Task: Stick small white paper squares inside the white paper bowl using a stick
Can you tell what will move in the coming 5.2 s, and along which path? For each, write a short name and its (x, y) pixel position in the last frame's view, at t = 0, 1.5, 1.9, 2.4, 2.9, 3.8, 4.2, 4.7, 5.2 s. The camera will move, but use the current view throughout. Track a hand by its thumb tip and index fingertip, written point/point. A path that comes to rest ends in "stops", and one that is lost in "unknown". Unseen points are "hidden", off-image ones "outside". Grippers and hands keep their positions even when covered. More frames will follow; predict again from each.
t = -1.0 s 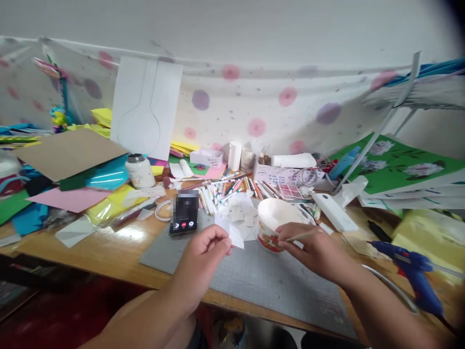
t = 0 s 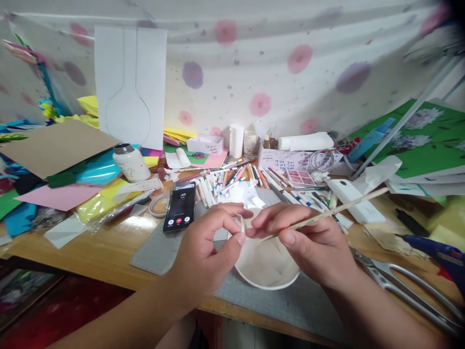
long wooden stick with green print: (325, 214) (338, 225) (337, 225) (338, 224) (339, 223) (339, 224) (339, 223) (337, 222) (346, 236)
small white paper square: (240, 225) (253, 244) (252, 244) (252, 244) (253, 245) (250, 246) (240, 243) (240, 242) (254, 247)
left hand: (238, 232)/(239, 244) (249, 245)/(249, 260) (249, 246)/(248, 261) (247, 246)/(249, 260) (245, 247)/(248, 259) (243, 246)/(247, 258) (242, 246)/(245, 246) (243, 246)/(246, 239) (247, 252)/(250, 263)
right hand: (280, 238)/(273, 236) (275, 249)/(272, 252) (273, 248)/(270, 253) (270, 251)/(269, 255) (271, 249)/(271, 253) (270, 250)/(269, 257) (270, 249)/(271, 256) (268, 247)/(269, 256) (272, 253)/(271, 259)

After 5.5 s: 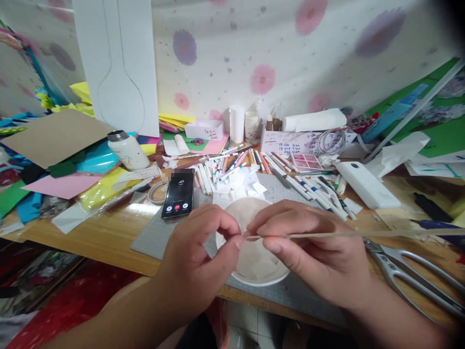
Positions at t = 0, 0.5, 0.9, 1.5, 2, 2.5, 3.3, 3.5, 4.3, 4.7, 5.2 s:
long wooden stick with green print: (355, 235) (361, 199) (323, 199) (345, 205) (349, 206) (353, 208) (355, 208) (353, 208) (362, 190) (347, 171) (366, 171)
small white paper square: (242, 235) (232, 217) (222, 213) (242, 225) (241, 229) (237, 224) (237, 223) (237, 223) (237, 218) (225, 208) (232, 241)
thin white paper square: hidden hidden hidden hidden hidden hidden hidden hidden (253, 217) (265, 212) hidden
left hand: (230, 233)/(233, 247) (214, 220)/(211, 231) (209, 217)/(205, 227) (236, 235)/(241, 244) (235, 237)/(237, 244) (234, 233)/(230, 239) (231, 229)/(227, 242) (232, 230)/(226, 242) (222, 221)/(225, 232) (204, 212)/(204, 219) (234, 238)/(245, 243)
right hand: (261, 241)/(258, 250) (272, 212)/(270, 221) (272, 213)/(272, 223) (274, 233)/(272, 237) (269, 235)/(270, 239) (266, 234)/(267, 241) (264, 235)/(262, 243) (264, 236)/(262, 243) (272, 214)/(269, 224) (287, 197)/(288, 207) (295, 196)/(299, 206)

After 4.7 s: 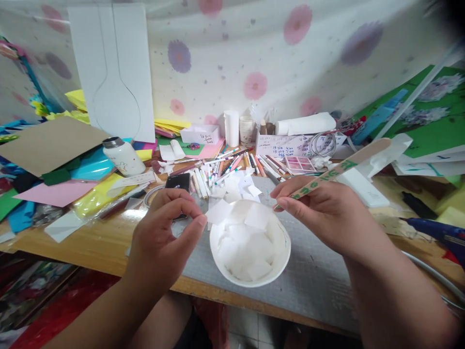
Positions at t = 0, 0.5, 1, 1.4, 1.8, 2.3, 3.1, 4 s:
long wooden stick with green print: (332, 174) (346, 173) (300, 180) (287, 181) (284, 187) (283, 190) (297, 176) (281, 205)
small white paper square: (219, 212) (226, 244) hidden hidden hidden hidden hidden hidden
layered white paper square: hidden hidden hidden hidden hidden hidden (260, 181) (231, 214)
left hand: (199, 216)/(198, 223) (228, 241)/(238, 246) (231, 256)/(244, 256) (233, 261)/(236, 268) (220, 256)/(232, 261) (229, 257)/(235, 265) (212, 241)/(224, 238) (234, 232)/(231, 225)
right hand: (277, 200)/(280, 210) (284, 199)/(287, 208) (264, 190)/(266, 195) (256, 191)/(260, 197) (257, 194)/(261, 201) (255, 196)/(258, 201) (266, 179)/(264, 180) (244, 222)/(233, 220)

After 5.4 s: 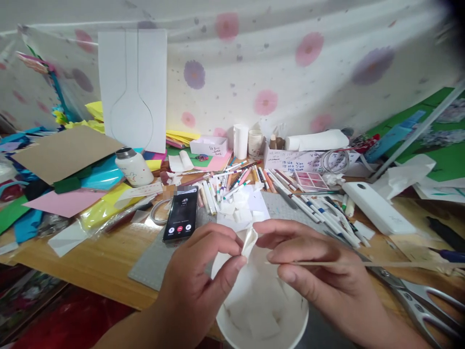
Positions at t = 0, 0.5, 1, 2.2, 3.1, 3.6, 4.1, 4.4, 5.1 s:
long wooden stick with green print: (363, 265) (356, 267) (333, 212) (369, 272) (361, 222) (372, 253) (371, 254) (373, 257) (401, 294)
layered white paper square: (249, 242) (253, 245) (233, 230) (252, 256) (231, 210) (254, 260) (249, 254) (249, 254) (254, 251)
left hand: (234, 252)/(240, 261) (235, 251)/(241, 262) (224, 235)/(223, 248) (252, 264)/(256, 281) (225, 217)/(227, 211) (245, 254)/(249, 248) (240, 246)/(240, 244) (241, 245)/(240, 241) (249, 261)/(248, 267)
right hand: (274, 269)/(270, 268) (271, 275)/(266, 274) (281, 215)/(280, 221) (288, 279)/(282, 274) (296, 218)/(297, 218) (294, 262)/(293, 257) (293, 264)/(293, 257) (290, 266)/(291, 264) (279, 275)/(273, 277)

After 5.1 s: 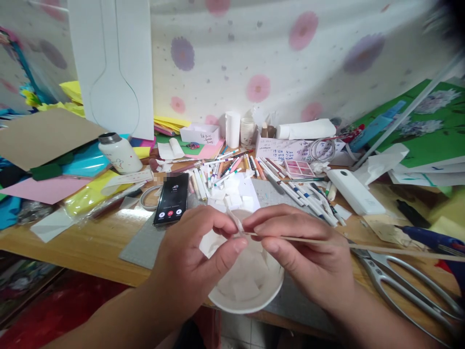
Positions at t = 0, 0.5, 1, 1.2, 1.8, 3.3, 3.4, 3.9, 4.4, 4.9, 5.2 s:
long wooden stick with green print: (352, 246) (350, 217) (331, 195) (357, 227) (344, 229) (342, 233) (343, 233) (345, 232) (348, 244) (346, 211) (337, 198)
layered white paper square: (237, 225) (232, 224) (230, 218) (233, 221) (229, 231) (231, 237) (231, 237) (232, 237) (238, 228) (231, 223) (232, 223)
thin white paper square: hidden hidden hidden hidden hidden hidden hidden hidden hidden (246, 215) (252, 208)
left hand: (233, 235)/(232, 240) (225, 226)/(222, 236) (223, 225)/(222, 238) (227, 226)/(226, 240) (228, 233)/(219, 230) (229, 230)/(231, 240) (229, 230)/(231, 241) (229, 230)/(233, 236) (238, 244)/(233, 245) (216, 226)/(218, 240) (214, 230)/(214, 243)
right hand: (257, 242)/(250, 242) (269, 215)/(265, 218) (272, 194)/(269, 198) (284, 221)/(279, 217) (268, 247)/(261, 243) (269, 242)/(264, 235) (269, 243)/(263, 235) (264, 244)/(260, 242) (259, 246)/(254, 246) (267, 213)/(263, 219) (272, 201)/(270, 205)

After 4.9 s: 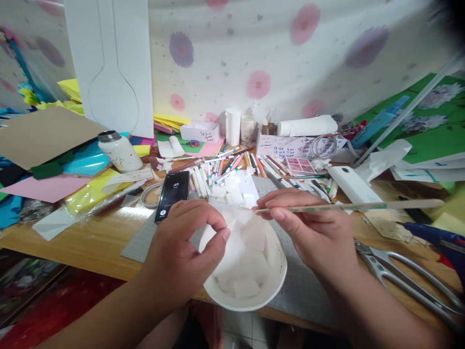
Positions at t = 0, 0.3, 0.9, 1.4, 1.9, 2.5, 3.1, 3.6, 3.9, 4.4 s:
long wooden stick with green print: (349, 207) (339, 194) (349, 190) (335, 212) (340, 222) (346, 234) (330, 259) (333, 270) (335, 271) (342, 273)
layered white paper square: (232, 220) (233, 220) (227, 221) (233, 229) (228, 234) (223, 230) (213, 233) (215, 229) stops
thin white paper square: (247, 211) (254, 205) (253, 196) hidden hidden hidden hidden hidden hidden hidden
left hand: (217, 223)/(219, 237) (215, 228)/(215, 240) (208, 222)/(207, 236) (220, 230)/(215, 237) (232, 235)/(226, 221) (232, 230)/(227, 242) (230, 223)/(219, 234) (233, 220)/(220, 232) (231, 220)/(229, 230) (230, 224)/(222, 237)
right hand: (269, 210)/(264, 215) (274, 198)/(271, 201) (284, 197)/(284, 197) (268, 228)/(267, 226) (266, 240)/(264, 234) (269, 244)/(262, 238) (264, 258)/(257, 247) (259, 258)/(242, 251) stops

